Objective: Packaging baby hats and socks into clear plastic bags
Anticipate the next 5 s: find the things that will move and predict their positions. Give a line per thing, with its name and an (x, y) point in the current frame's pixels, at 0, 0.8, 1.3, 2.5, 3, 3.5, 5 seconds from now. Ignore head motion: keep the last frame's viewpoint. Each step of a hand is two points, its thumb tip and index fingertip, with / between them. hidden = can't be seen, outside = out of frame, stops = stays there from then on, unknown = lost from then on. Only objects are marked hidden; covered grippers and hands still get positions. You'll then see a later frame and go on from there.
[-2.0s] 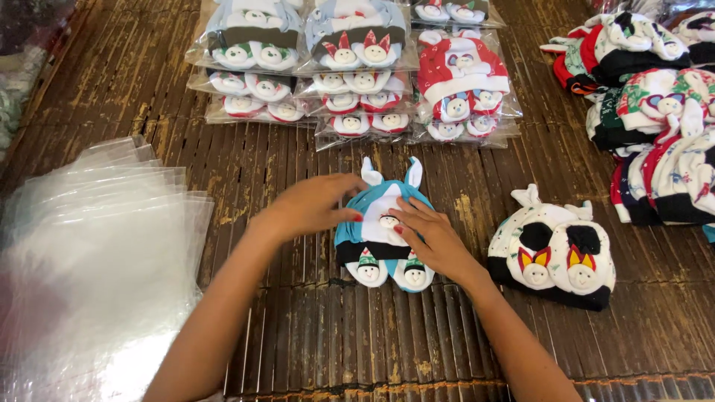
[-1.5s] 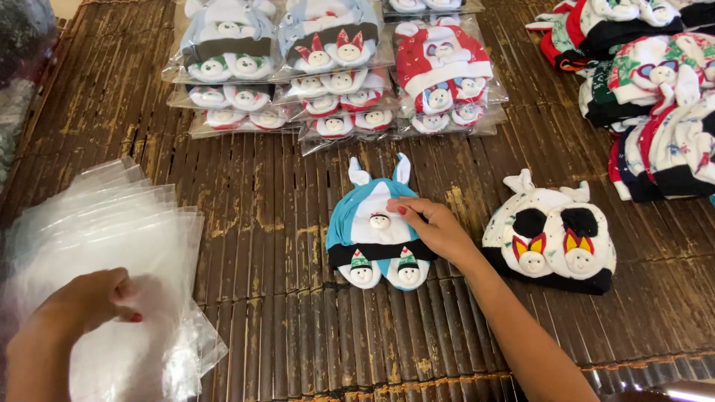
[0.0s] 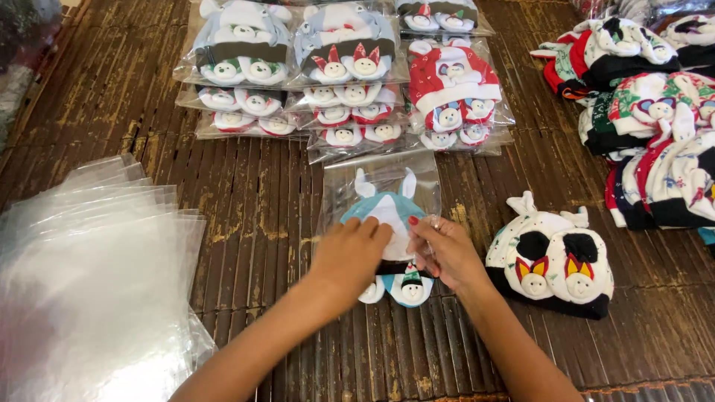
blue and white baby hat with snowman socks: (385, 241) (388, 246) (383, 254) (399, 298) stops
clear plastic bag: (380, 212) (360, 211) (354, 214) (357, 211) (335, 202) (332, 214) (349, 215)
left hand: (362, 269)/(380, 234) (370, 237)/(365, 231) (366, 231)/(375, 216) (390, 249)/(395, 246) (386, 249)/(401, 214) (395, 235)/(408, 208) (393, 261)/(421, 239)
right hand: (415, 220)/(416, 235) (403, 239)/(420, 230) (377, 253)/(388, 221) (383, 293)/(380, 258) (381, 291)/(382, 260) (381, 284)/(373, 264) (384, 300)/(382, 285)

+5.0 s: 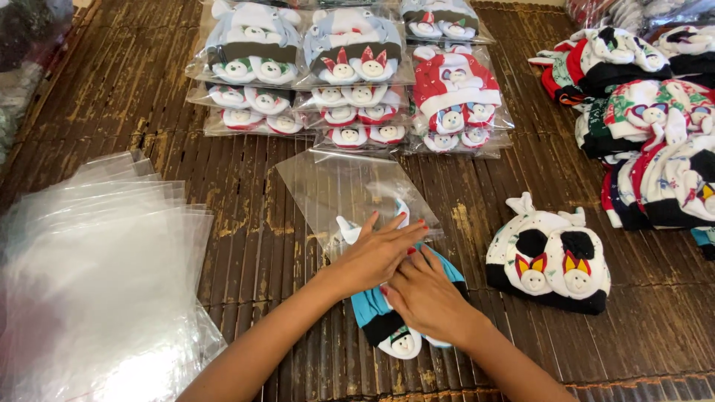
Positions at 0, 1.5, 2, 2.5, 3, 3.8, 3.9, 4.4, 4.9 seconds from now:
blue and white baby hat with snowman socks: (404, 290) (396, 281) (389, 260) (398, 272) (394, 265) (380, 256) (379, 247) (375, 224) (389, 241)
clear plastic bag: (355, 205) (348, 209) (358, 215) (373, 220) (373, 222) (369, 226) (371, 225) (372, 222) (384, 237)
left hand: (395, 254)/(422, 233) (393, 257)/(407, 226) (402, 259)/(425, 230) (406, 267)/(427, 244) (415, 266)/(434, 243) (422, 274)/(437, 253) (423, 275)/(439, 251) (428, 259)/(442, 239) (418, 269)/(440, 252)
right hand: (387, 290)/(384, 277) (407, 277)/(411, 260) (411, 255)/(408, 245) (438, 280)/(429, 274) (381, 335)/(389, 285) (394, 315)/(387, 287) (393, 298)/(386, 276) (385, 286)/(383, 253) (369, 295)/(373, 252)

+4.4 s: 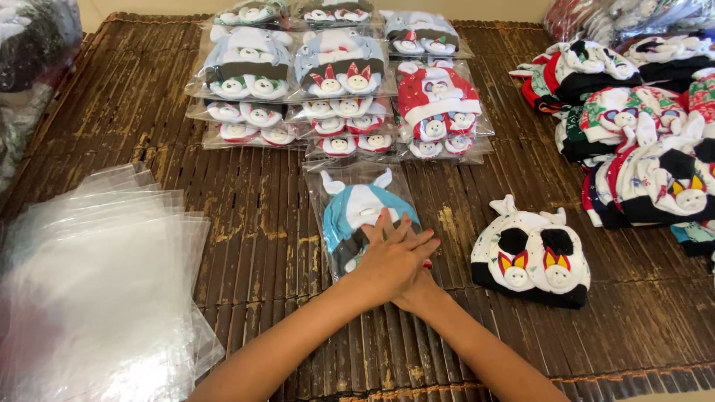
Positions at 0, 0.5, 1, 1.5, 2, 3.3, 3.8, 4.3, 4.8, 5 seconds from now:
blue and white baby hat with snowman socks: (369, 226) (381, 242) (376, 225) (377, 218) (375, 214) (375, 218) (376, 207) (374, 211) (385, 223) (431, 184)
clear plastic bag: (368, 226) (378, 239) (376, 227) (376, 227) (375, 228) (376, 232) (376, 211) (374, 214) (385, 225) (431, 188)
left hand: (423, 260)/(436, 241) (412, 270)/(432, 252) (407, 281)/(424, 260) (406, 278)/(421, 257) (402, 292)/(407, 259) (332, 265)/(330, 265) (318, 247)/(322, 251) (328, 242)/(320, 229) (343, 255)/(338, 226) (378, 220)/(384, 208)
right hand: (381, 288)/(379, 256) (366, 298)/(370, 255) (356, 245)/(352, 215) (359, 273)/(352, 247) (369, 310)/(374, 275) (430, 253)/(429, 261) (439, 239)/(436, 246) (428, 227)/(435, 223) (440, 246)/(435, 221) (492, 216)/(483, 203)

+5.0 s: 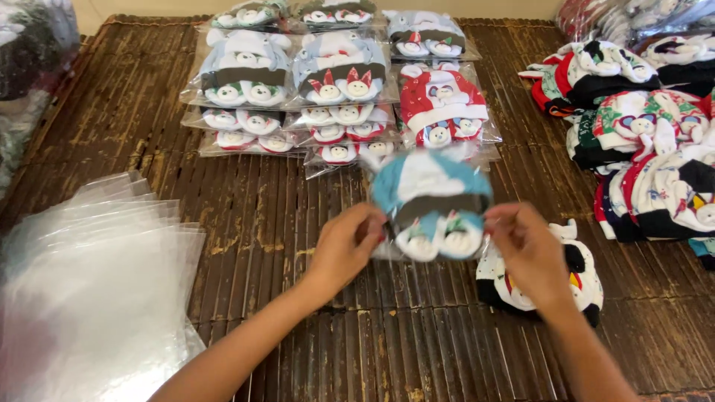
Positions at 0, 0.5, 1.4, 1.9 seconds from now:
blue and white baby hat with snowman socks: (431, 201) (456, 87) (448, 85) (448, 85)
clear plastic bag: (431, 204) (456, 89) stops
white black-brimmed baby hat with rabbit socks: (541, 274) (541, 274) (541, 274) (556, 257)
left hand: (378, 235)/(384, 223) (420, 115)/(428, 102) (367, 245)/(376, 238) (368, 272)/(377, 267)
right hand: (497, 231)/(486, 218) (504, 118)/(495, 97) (522, 297)/(525, 255) (565, 270)/(562, 240)

